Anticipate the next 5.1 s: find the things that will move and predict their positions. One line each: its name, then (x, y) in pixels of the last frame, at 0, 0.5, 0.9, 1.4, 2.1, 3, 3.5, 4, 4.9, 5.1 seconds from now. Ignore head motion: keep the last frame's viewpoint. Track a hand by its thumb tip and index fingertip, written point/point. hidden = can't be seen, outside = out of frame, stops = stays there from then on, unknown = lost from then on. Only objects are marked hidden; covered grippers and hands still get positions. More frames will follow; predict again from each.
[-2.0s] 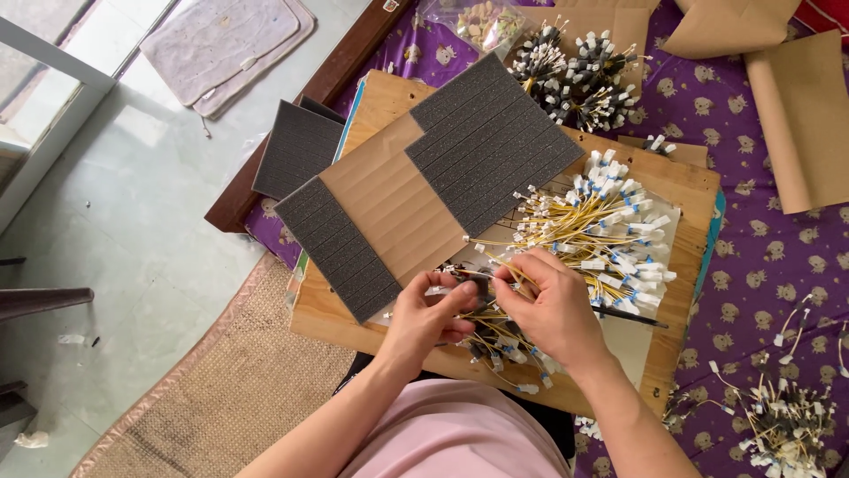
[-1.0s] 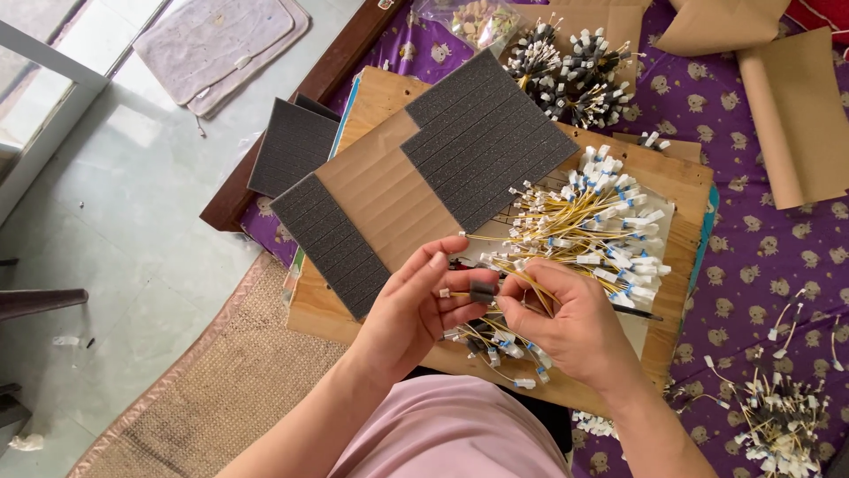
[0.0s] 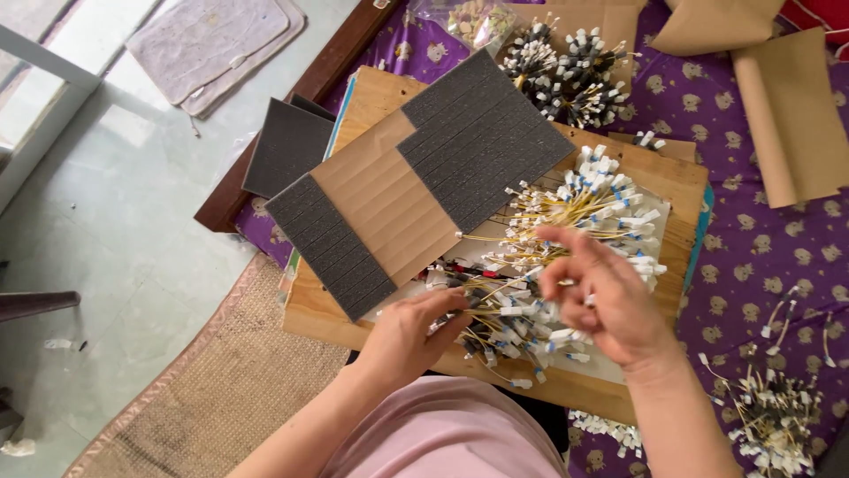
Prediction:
yellow wire with white connectors: hidden (473, 271) (475, 269) (485, 275) (483, 273) (493, 272) (497, 291) (500, 286) (480, 317) hidden
small dark gray foam piece: hidden hidden hidden (413, 147) (438, 296) (475, 278) (479, 292) (479, 282) hidden hidden
left hand: (464, 316)/(468, 306) (451, 263)/(447, 259) (448, 255)/(445, 261) (420, 158)/(410, 144) (444, 291)/(422, 257) (463, 285)/(456, 309) (482, 303)/(484, 263) (454, 276)/(452, 224) (473, 317)/(475, 294) (443, 290)/(447, 277)
right hand: (581, 236)/(540, 231) (487, 278)/(480, 280) (482, 268)/(477, 266) (492, 282)/(488, 273) (489, 282)/(482, 274) (492, 276)/(490, 275) (495, 285)/(495, 285) (498, 293)/(495, 293) (534, 277)/(517, 267) (476, 268)/(467, 265)

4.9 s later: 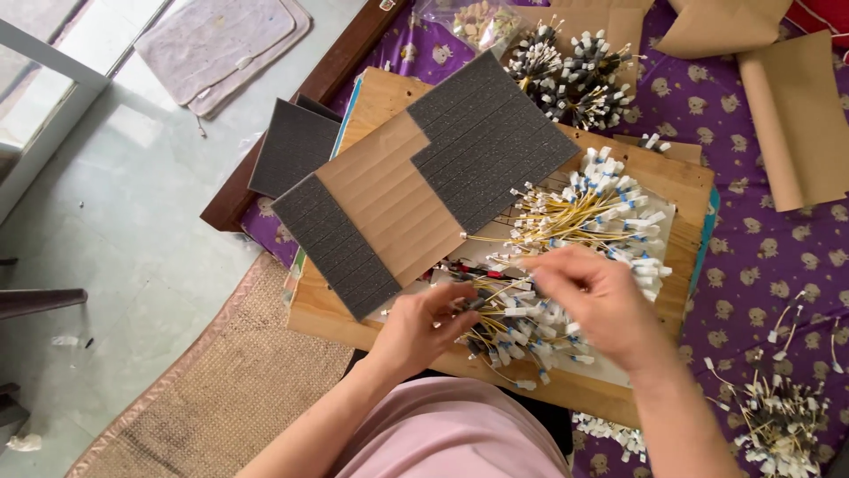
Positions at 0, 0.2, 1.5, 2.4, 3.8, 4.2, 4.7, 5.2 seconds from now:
yellow wire with white connectors: hidden (483, 267) (486, 274) (483, 273) (484, 273) (490, 275) (496, 292) (495, 297)
small dark gray foam piece: hidden hidden (428, 162) (470, 281) (469, 277) (474, 276) (478, 288) (479, 295)
left hand: (474, 316)/(475, 293) (444, 289)/(447, 277) (435, 174)/(419, 160) (471, 287)/(447, 288) (472, 268)/(439, 281) (465, 289)/(481, 307) (479, 307)/(467, 253) (482, 316)/(471, 229)
right hand: (535, 276)/(518, 266) (477, 267)/(468, 264) (483, 276)/(479, 268) (488, 278)/(480, 269) (486, 282)/(479, 269) (493, 273)/(493, 275) (495, 296)/(495, 295) (499, 305)/(497, 306)

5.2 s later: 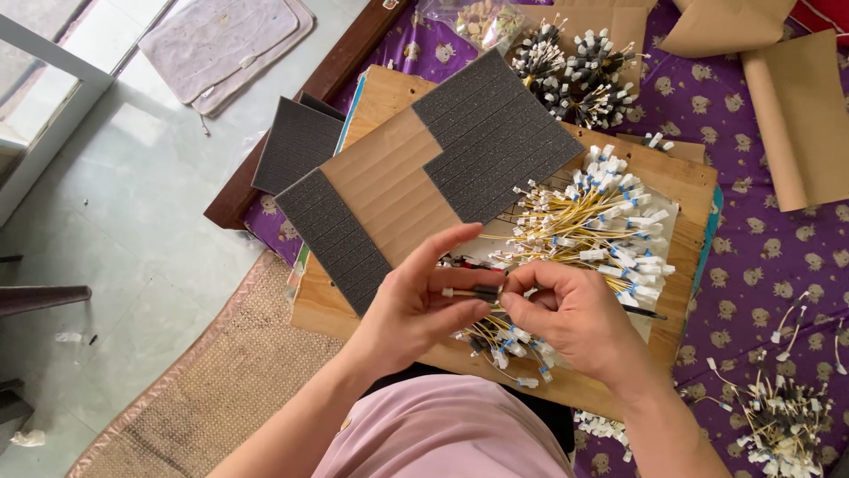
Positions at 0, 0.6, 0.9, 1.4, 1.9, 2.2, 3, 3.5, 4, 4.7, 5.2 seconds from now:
yellow wire with white connectors: hidden hidden hidden hidden hidden (476, 273) (483, 271) (488, 271) (487, 269) (490, 272) (504, 281)
small dark gray foam piece: hidden hidden hidden hidden hidden hidden (441, 168) (400, 160) (477, 278) (474, 273) (490, 273)
left hand: (488, 315)/(478, 227) (476, 312)/(486, 301) (536, 303)/(532, 289) (455, 260)/(452, 266) (503, 310)/(506, 307) (455, 257)/(443, 266) (447, 174)/(440, 157) (407, 172)/(394, 151) (473, 287)/(435, 226) (477, 270)/(422, 225) (442, 247)/(489, 263)
right hand: (505, 304)/(503, 305) (624, 215)/(585, 202) (600, 249)/(531, 191) (481, 270)/(482, 218) (556, 234)/(509, 185) (483, 275)/(475, 263) (490, 272)/(487, 268) (497, 279)/(489, 270) (494, 279)/(484, 270) (497, 277)/(488, 272) (501, 286)/(498, 287)

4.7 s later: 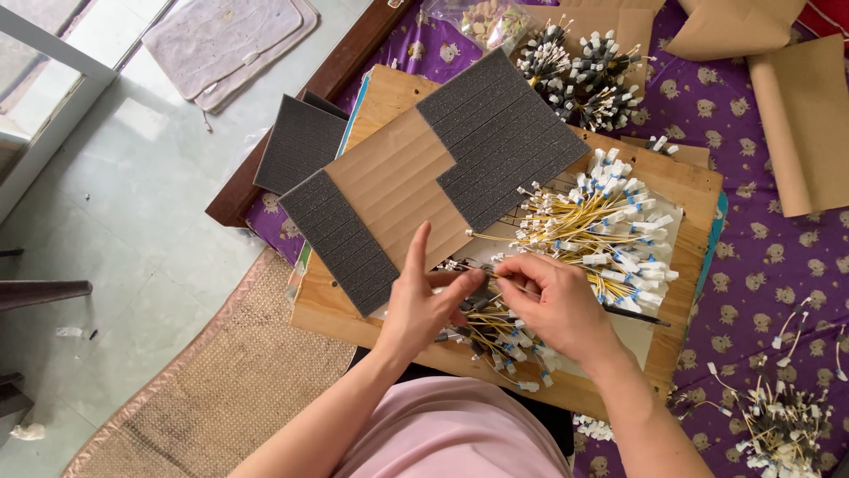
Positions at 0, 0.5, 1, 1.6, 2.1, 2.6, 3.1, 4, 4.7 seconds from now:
yellow wire with white connectors: (495, 276) (510, 287) (510, 296) (510, 301) (490, 309) hidden hidden hidden hidden
small dark gray foam piece: (479, 278) (495, 279) (496, 288) (495, 300) hidden hidden hidden hidden hidden
yellow wire with white connectors: hidden hidden hidden hidden hidden (522, 231) (517, 255) (502, 279) (500, 273)
small dark gray foam piece: hidden hidden hidden hidden hidden (450, 179) (451, 184) (480, 283) (480, 283)
left hand: (482, 275)/(426, 228) (448, 251)/(494, 268) (501, 298)/(487, 255) (494, 317)/(491, 252) (474, 307)/(484, 294) (458, 191)/(446, 160) (462, 196)/(442, 176) (481, 287)/(455, 286) (469, 287)/(457, 304)
right hand: (502, 282)/(493, 277) (506, 293)/(504, 293) (510, 294)/(506, 293) (509, 299)/(508, 304) (577, 242)/(568, 234) (530, 239)/(534, 244) (531, 261)/(517, 259) (512, 287)/(492, 266) (507, 276)/(494, 272)

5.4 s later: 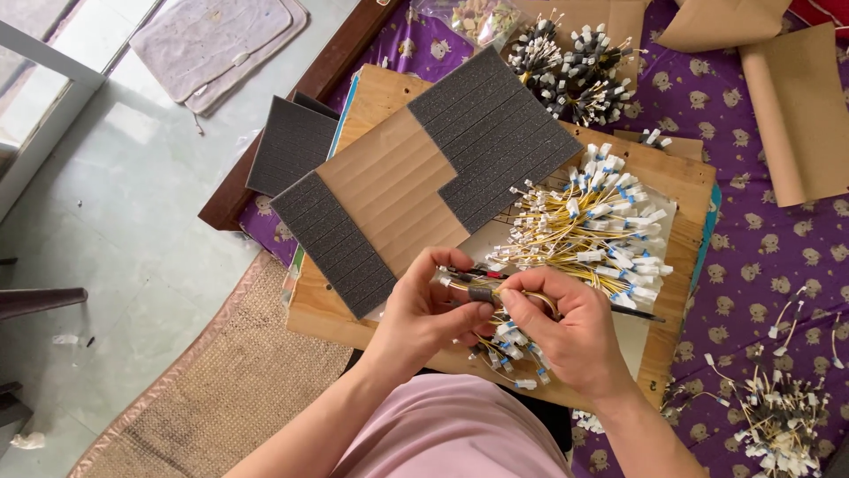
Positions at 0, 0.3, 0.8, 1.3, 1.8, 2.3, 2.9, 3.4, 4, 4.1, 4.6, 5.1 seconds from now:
yellow wire with white connectors: (503, 297) (500, 300) (500, 309) (491, 318) hidden hidden hidden hidden hidden hidden hidden hidden
yellow wire with white connectors: hidden hidden hidden hidden (482, 272) (486, 274) (486, 273) (488, 274) (495, 271) (496, 282) (503, 295) (508, 308)
small dark gray foam piece: hidden hidden hidden hidden hidden (454, 192) (417, 217) (474, 280) (480, 277) (480, 274) (484, 295) (489, 303)
left hand: (487, 308)/(467, 273) (451, 265)/(465, 242) (486, 323)/(481, 260) (484, 315)/(487, 304) (454, 259)/(451, 271) (462, 199)/(453, 174) (423, 232)/(414, 205) (476, 290)/(434, 229) (462, 300)/(464, 301) (465, 290)/(479, 298) (484, 301)/(466, 261) (467, 292)/(476, 252)
right hand: (505, 297)/(503, 302) (507, 310)/(501, 311) (501, 303)/(491, 305) (634, 263)/(556, 211) (490, 278)/(475, 264) (491, 277)/(483, 271) (499, 283)/(487, 272) (499, 282)/(487, 272) (503, 276)/(497, 273) (505, 286)/(497, 287) (507, 300)/(503, 303) (511, 309)/(509, 318)

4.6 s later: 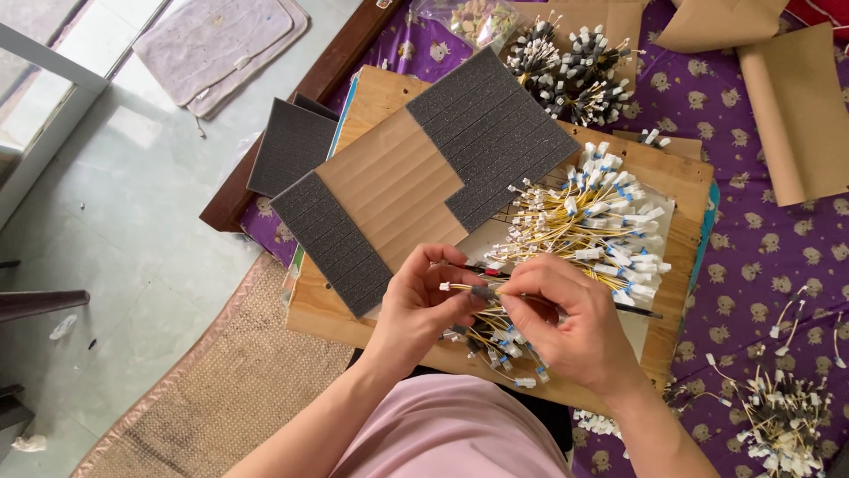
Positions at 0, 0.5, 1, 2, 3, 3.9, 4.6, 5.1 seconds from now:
yellow wire with white connectors: (500, 292) (504, 304) (499, 311) hidden hidden hidden hidden hidden
yellow wire with white connectors: hidden hidden hidden (566, 220) (494, 273) (499, 278) (494, 279) (493, 271)
small dark gray foam piece: hidden hidden hidden (462, 205) (409, 255) (467, 283) (469, 274) (473, 269)
left hand: (482, 299)/(464, 259) (463, 288)/(473, 250) (485, 319)/(482, 308) (465, 222)/(455, 194) (414, 273)/(397, 233) (468, 289)/(467, 288) (479, 273)/(473, 281) (449, 272)/(495, 284)
right hand: (504, 297)/(500, 299) (507, 306)/(506, 314) (509, 309)/(508, 321) (577, 219)/(568, 224) (497, 282)/(490, 273) (505, 292)/(510, 289) (494, 289)/(494, 284) (497, 272)/(501, 270)

